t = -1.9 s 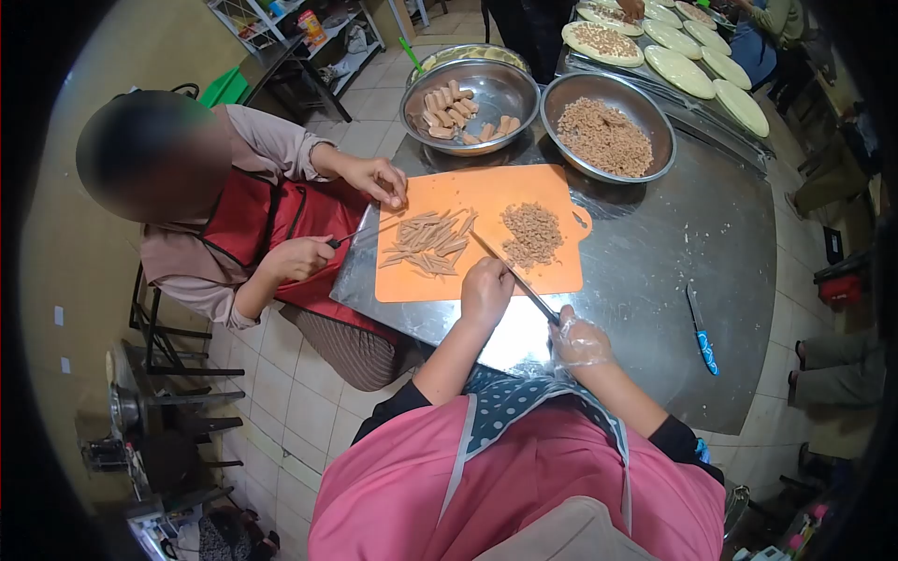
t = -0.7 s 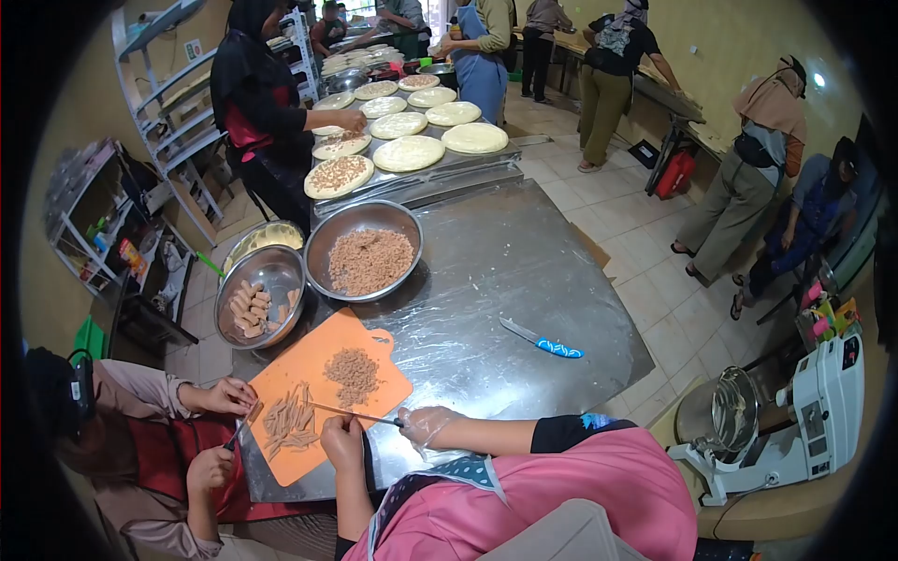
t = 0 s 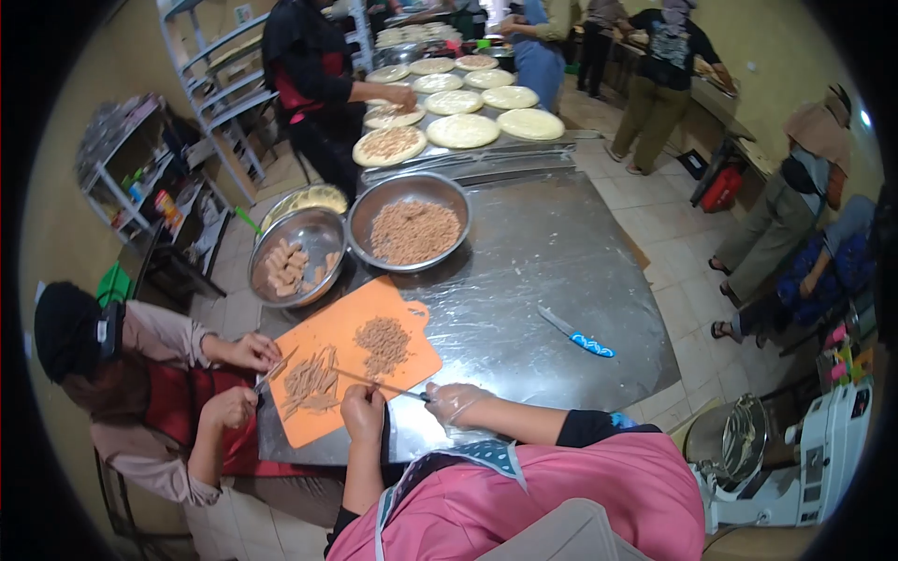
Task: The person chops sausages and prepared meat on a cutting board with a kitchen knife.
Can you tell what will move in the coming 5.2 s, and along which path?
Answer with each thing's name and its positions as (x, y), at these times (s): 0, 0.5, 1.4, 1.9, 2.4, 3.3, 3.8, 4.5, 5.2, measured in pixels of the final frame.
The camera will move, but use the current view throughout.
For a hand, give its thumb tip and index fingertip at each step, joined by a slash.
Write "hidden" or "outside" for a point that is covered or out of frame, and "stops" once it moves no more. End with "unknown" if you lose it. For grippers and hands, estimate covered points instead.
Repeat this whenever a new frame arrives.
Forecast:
large black-handled kitchen knife: (387, 387) (389, 391) (386, 376) (391, 382) (401, 352) (398, 353) (401, 352) (396, 360) (389, 364)
bunch of sausage strips: hidden hidden hidden hidden hidden hidden (332, 381) (345, 373) (363, 368)
left hand: (372, 392)/(369, 394) (373, 392)/(370, 394) (374, 383)/(373, 382) (355, 387)/(353, 383) (335, 369)/(322, 362) (346, 384)/(345, 377) (343, 395)/(326, 376) (352, 377)/(340, 368) (372, 373)/(357, 361)
right hand: (429, 409)/(435, 399) (431, 412)/(443, 405) (427, 401)/(441, 391) (435, 405)/(451, 390) (437, 374)/(448, 356) (434, 376)/(448, 357) (438, 378)/(449, 368) (438, 386)/(451, 376) (430, 391)/(441, 378)

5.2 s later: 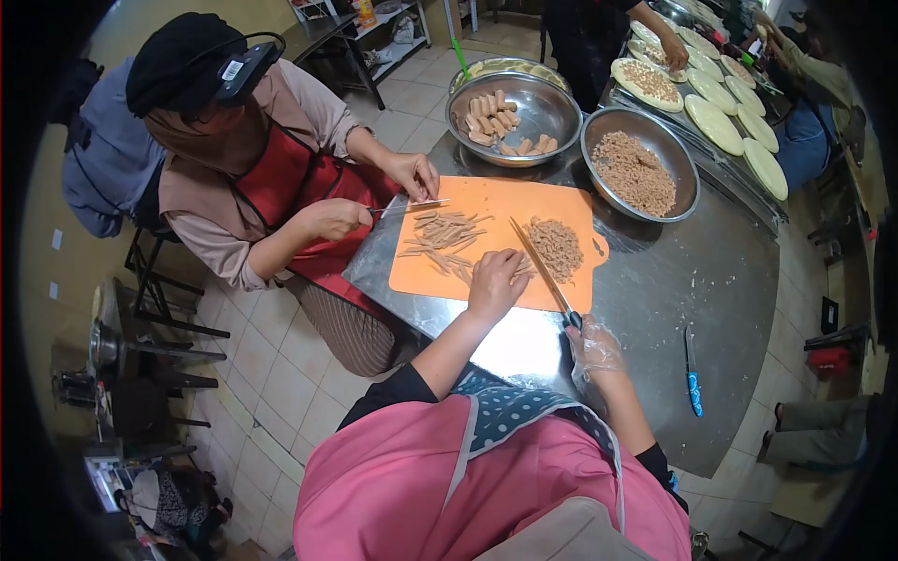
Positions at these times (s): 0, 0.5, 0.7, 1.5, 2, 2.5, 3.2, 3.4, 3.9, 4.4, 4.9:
large black-handled kitchen knife: (549, 279) (549, 278) (548, 283) (541, 282) (541, 281) (536, 278) (533, 278) stops
left hand: (526, 276)/(519, 254) (534, 272)/(533, 262) (534, 272)/(533, 264) (531, 272)/(530, 266) (530, 273)/(530, 270) (528, 275)/(529, 271) (524, 277)/(524, 275) (523, 279)/(523, 278) stops
right hand: (568, 332)/(581, 326) (570, 326)/(582, 329) (573, 331)/(586, 332) (569, 333)/(582, 337) (563, 332)/(577, 335) (561, 328)/(575, 332) (561, 325)/(573, 329) (558, 333)/(571, 335) (554, 332)/(568, 334) stops

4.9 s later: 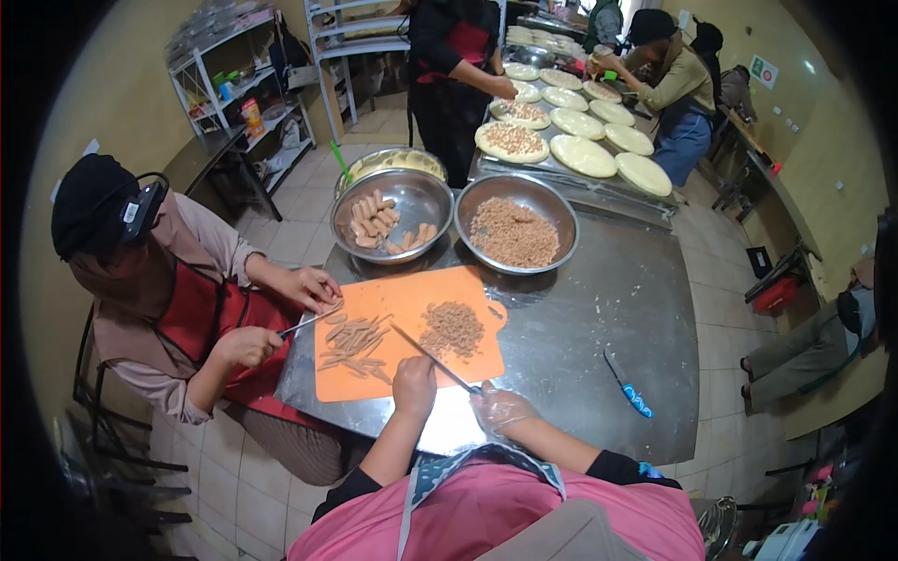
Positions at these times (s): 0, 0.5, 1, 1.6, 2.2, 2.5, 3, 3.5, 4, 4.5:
right hand: (472, 398)/(487, 395) (473, 401)/(487, 398) (488, 411)/(501, 408) (472, 399)/(486, 397) (471, 397)/(486, 396) (475, 385)/(489, 385) (481, 400)/(497, 397) (478, 404)/(494, 402) unknown

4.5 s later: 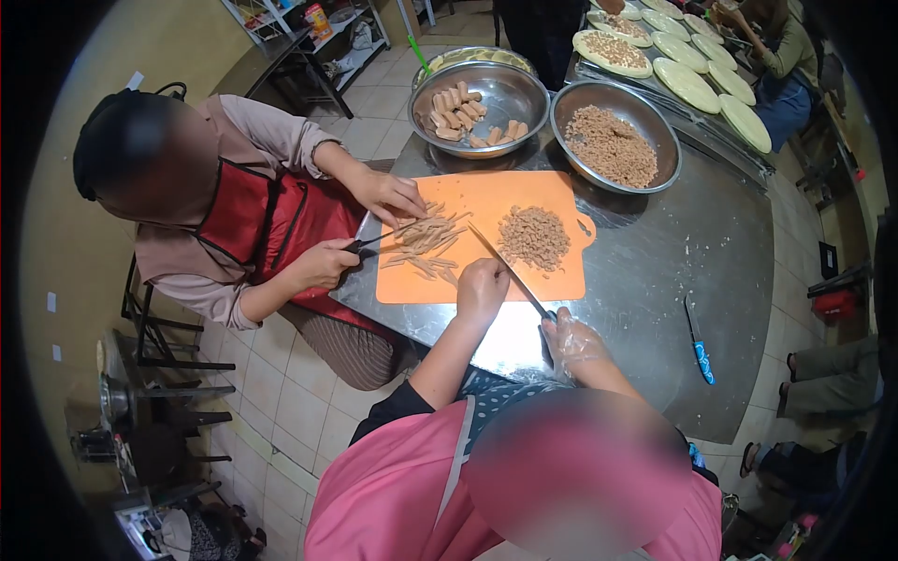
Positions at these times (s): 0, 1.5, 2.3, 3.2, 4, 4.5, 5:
large black-handled kitchen knife: (515, 278) (519, 284) (517, 289) (536, 267) (533, 269) (533, 270) (514, 290)
bunch of sausage strips: hidden (435, 270) (435, 270) (446, 257) (478, 272) stops
left hand: (504, 273)/(500, 272) (503, 277)/(499, 277) (407, 262)/(405, 256) (461, 259)/(454, 245) (488, 285)/(475, 266) stops
right hand: (548, 324)/(563, 326) (553, 329)/(568, 333) (554, 331)/(566, 328) (570, 312)/(579, 309) (565, 315)/(580, 306) (566, 316)/(581, 305) (551, 338)/(565, 337)

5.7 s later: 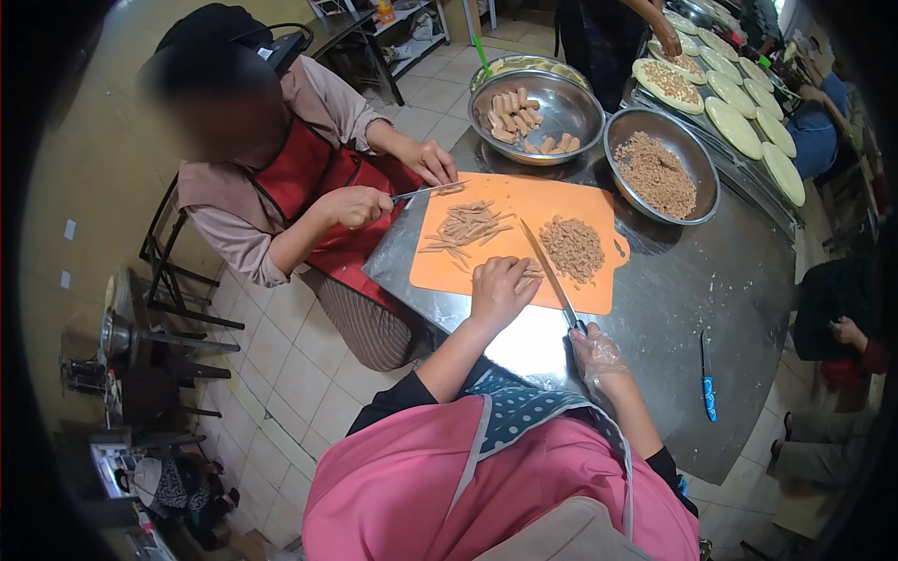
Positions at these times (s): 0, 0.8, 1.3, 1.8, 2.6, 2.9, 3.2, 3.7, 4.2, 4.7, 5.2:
left hand: (531, 281)/(526, 264) (493, 237)/(491, 233) (534, 282)/(525, 263) (507, 274)/(501, 257) (531, 284)/(525, 264) (536, 284)/(531, 263) (535, 286)/(531, 265) (539, 291)/(532, 266) (539, 277)/(529, 263) (549, 275)/(540, 265) (533, 257)/(527, 257)

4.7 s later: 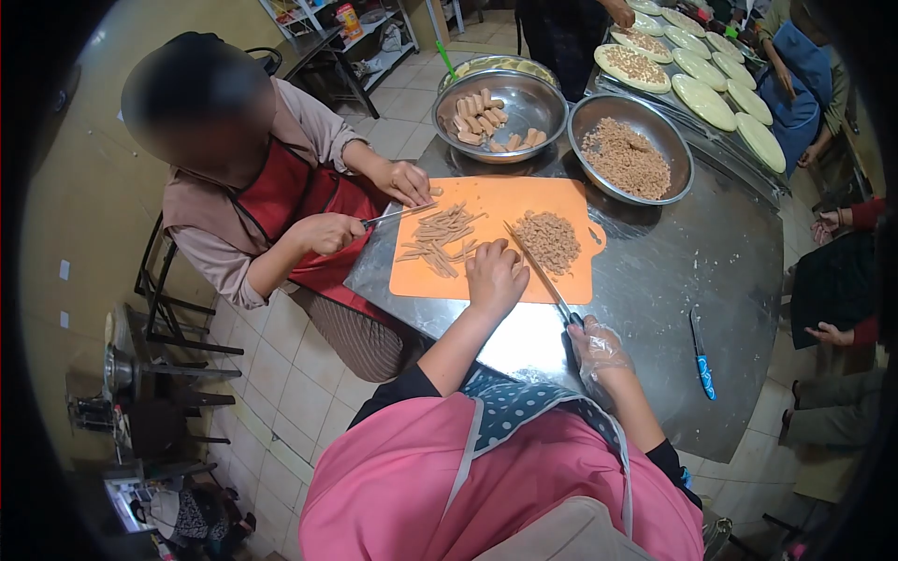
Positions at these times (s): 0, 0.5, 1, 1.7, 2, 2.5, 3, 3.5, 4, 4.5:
large black-handled kitchen knife: (543, 278) (545, 278) (545, 278) (543, 275) (539, 273) (534, 283) (527, 277) stops
left hand: (525, 271)/(514, 261) (506, 255)/(501, 255) (507, 273)/(497, 255) (520, 273)/(516, 263) stops

